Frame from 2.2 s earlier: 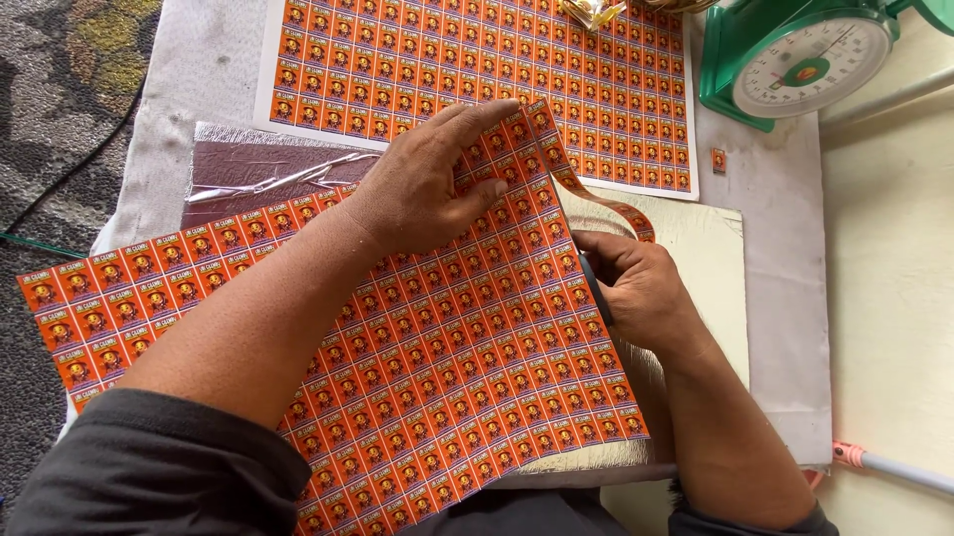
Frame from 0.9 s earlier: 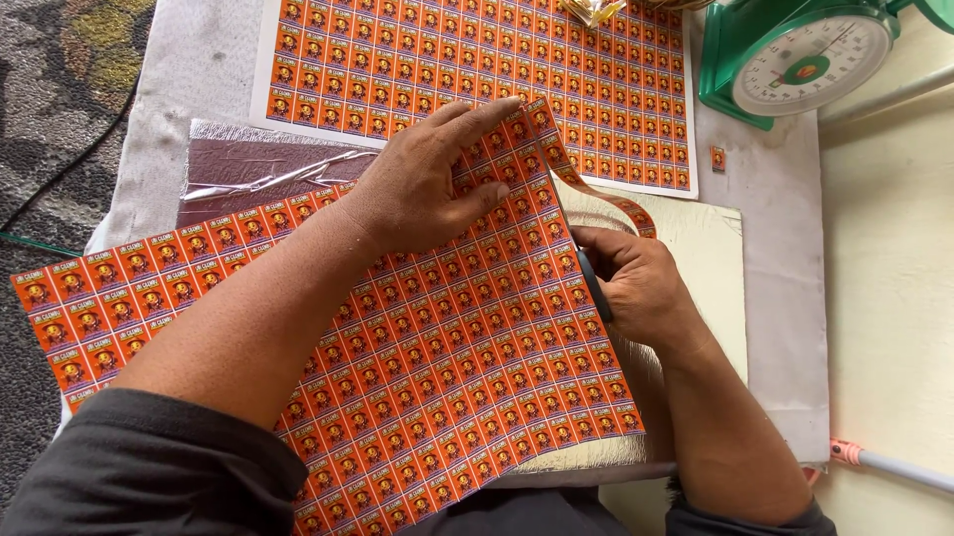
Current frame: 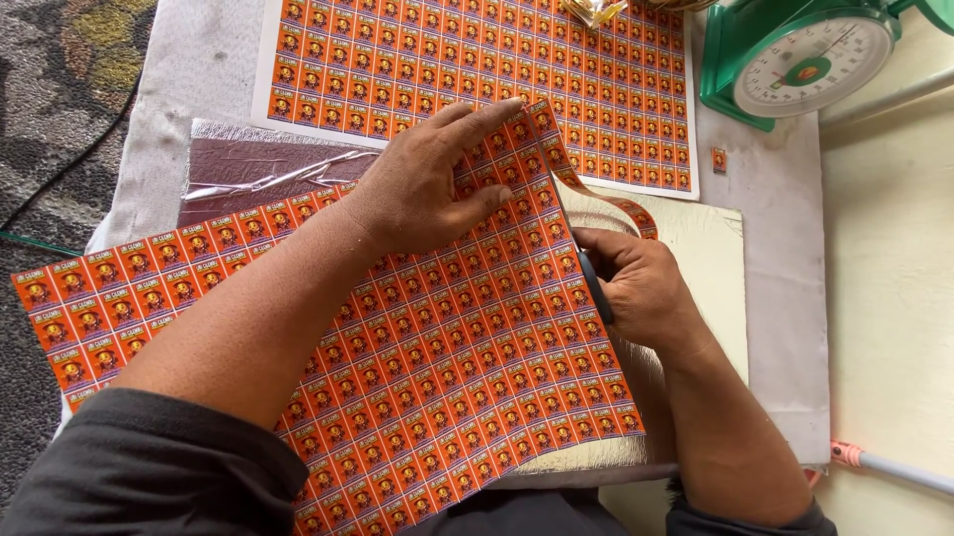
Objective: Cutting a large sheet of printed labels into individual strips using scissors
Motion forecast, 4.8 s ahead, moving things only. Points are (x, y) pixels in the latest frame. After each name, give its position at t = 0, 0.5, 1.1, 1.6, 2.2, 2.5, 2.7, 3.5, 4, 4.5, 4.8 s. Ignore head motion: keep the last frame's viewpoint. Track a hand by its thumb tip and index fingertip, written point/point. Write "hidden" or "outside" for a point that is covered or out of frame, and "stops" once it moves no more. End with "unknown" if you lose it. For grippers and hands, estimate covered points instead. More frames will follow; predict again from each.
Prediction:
left hand: (506, 194)/(522, 98) (508, 195)/(520, 97) (500, 189)/(509, 111) stops

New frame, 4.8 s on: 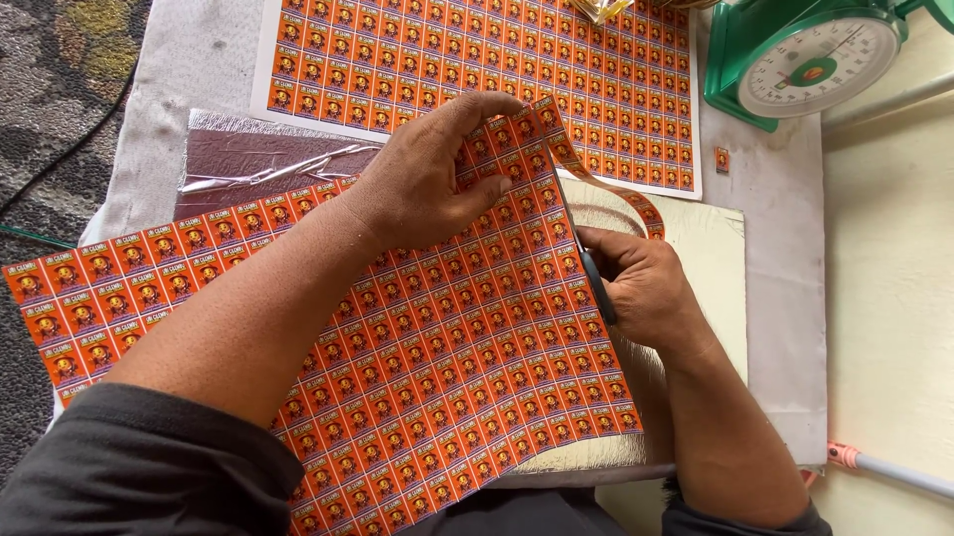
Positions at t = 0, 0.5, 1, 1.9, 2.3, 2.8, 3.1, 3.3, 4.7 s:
large orange label sheet: (388, 314) (385, 315) (384, 314) (385, 314) (385, 314) (386, 314) (387, 313) (382, 313) (404, 327)
black-handled scissors: (587, 264) (587, 264) (587, 265) (587, 264) (587, 264) (587, 264) (585, 260) (582, 255) (629, 217)
narrow orange label strip: (601, 185) (600, 185) (600, 184) (599, 185) (599, 184) (600, 185) (599, 184) (597, 182) (573, 109)
left hand: (502, 183)/(517, 107) (502, 181)/(518, 107) (501, 181)/(517, 108) (495, 155)/(515, 104) (492, 156)/(515, 105) (489, 155)/(515, 105) (485, 159)/(516, 105) (486, 159)/(517, 104) (477, 152)/(515, 95)
right hand: (550, 278)/(548, 233) (549, 279)/(547, 234) (550, 281)/(547, 236) (546, 284)/(547, 235) (544, 284)/(543, 234) (544, 285)/(545, 229) (544, 277)/(539, 227) (544, 271)/(539, 224) (594, 229)/(602, 203)

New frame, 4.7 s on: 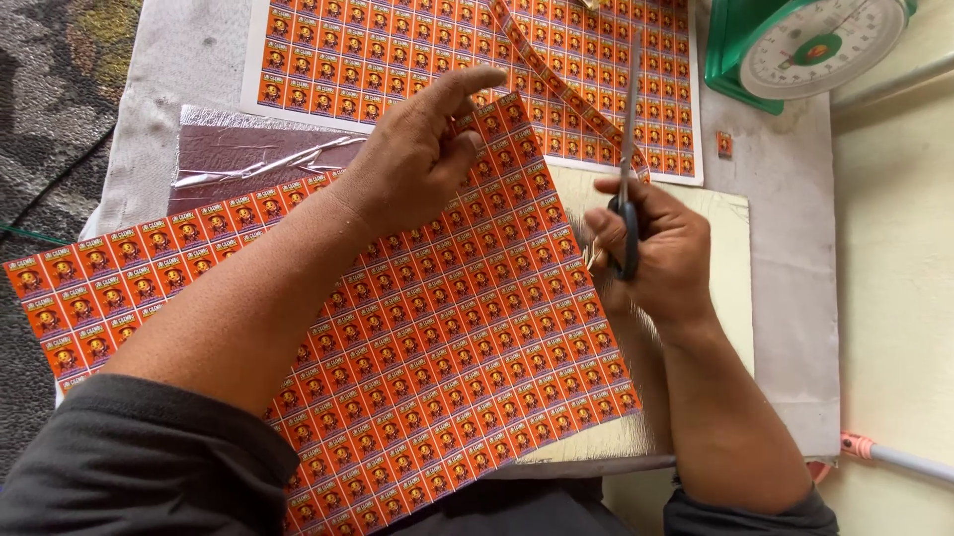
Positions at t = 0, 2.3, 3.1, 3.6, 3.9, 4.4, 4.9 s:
large orange label sheet: (385, 310) hidden (277, 111) stops
black-handled scissors: (625, 201) (667, 208) (713, 196) (798, 195) (732, 203) (614, 237) (632, 234)
narrow orange label strip: (563, 92) (607, 106) (637, 104) (652, 93) (626, 153) (555, 161) (593, 165)
right hand: (589, 214)/(597, 187) (623, 227)/(633, 200) (675, 194)/(685, 178) (772, 183)/(776, 165) (685, 210)/(702, 186) (571, 267)/(595, 232) (591, 257)/(613, 224)

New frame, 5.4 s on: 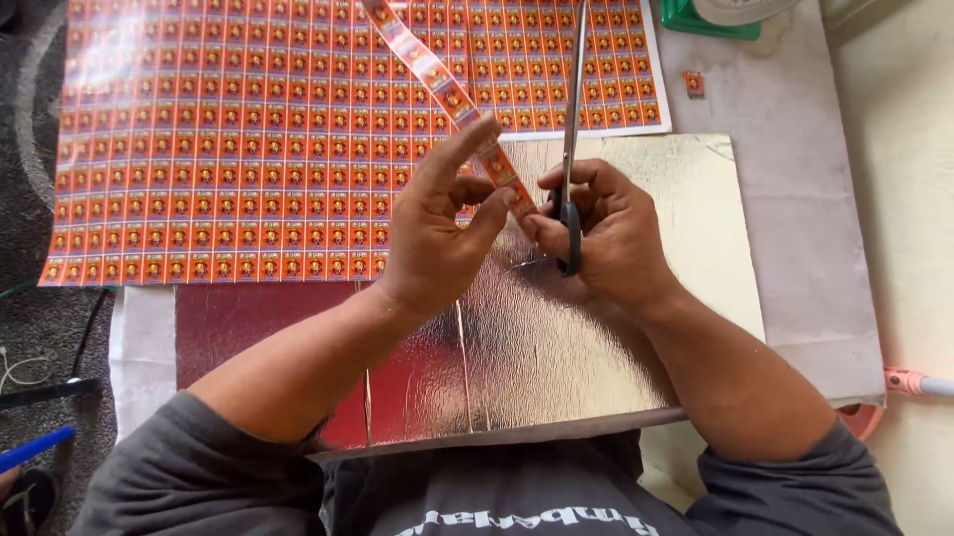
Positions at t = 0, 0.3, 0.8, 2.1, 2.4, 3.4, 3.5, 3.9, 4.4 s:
black-handled scissors: (566, 191) (571, 179) (620, 248) (580, 280) stops
left hand: (510, 193)/(492, 124) (516, 199)/(519, 163) (519, 196)/(504, 150) (522, 200)/(497, 132) (524, 197)/(505, 147) (525, 198)/(504, 142) (525, 200)/(504, 145) stops
right hand: (525, 224)/(544, 185) (535, 207)/(556, 164) (592, 296)/(588, 240) (557, 319)/(547, 270) stops

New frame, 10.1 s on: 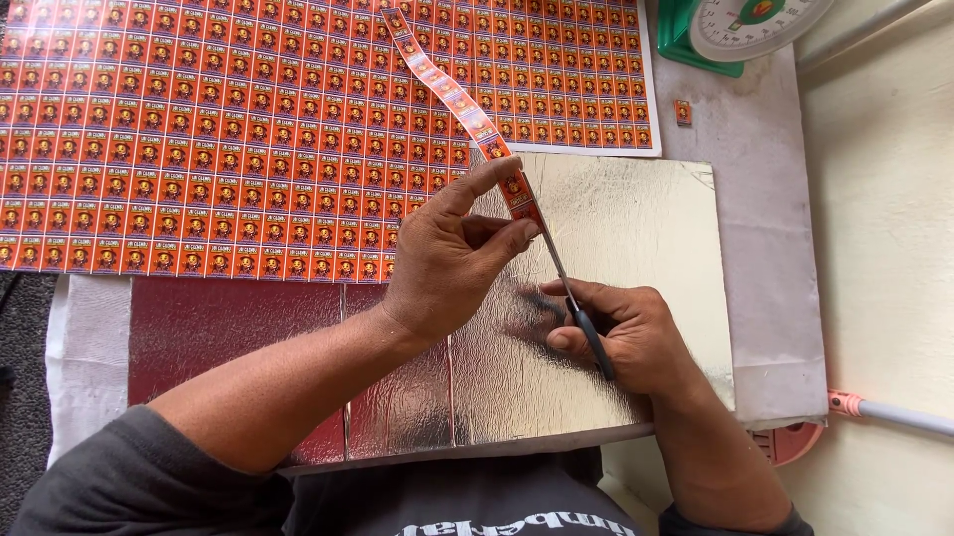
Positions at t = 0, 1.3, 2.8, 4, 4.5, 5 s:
narrow orange label strip: (467, 109) (467, 115) (473, 123) (474, 122) (476, 124) (487, 127)
left hand: (533, 231)/(519, 163) (522, 216)/(517, 166) (526, 224)/(519, 169) (527, 225)/(520, 172) (514, 206)/(510, 160) (527, 228)/(523, 166)

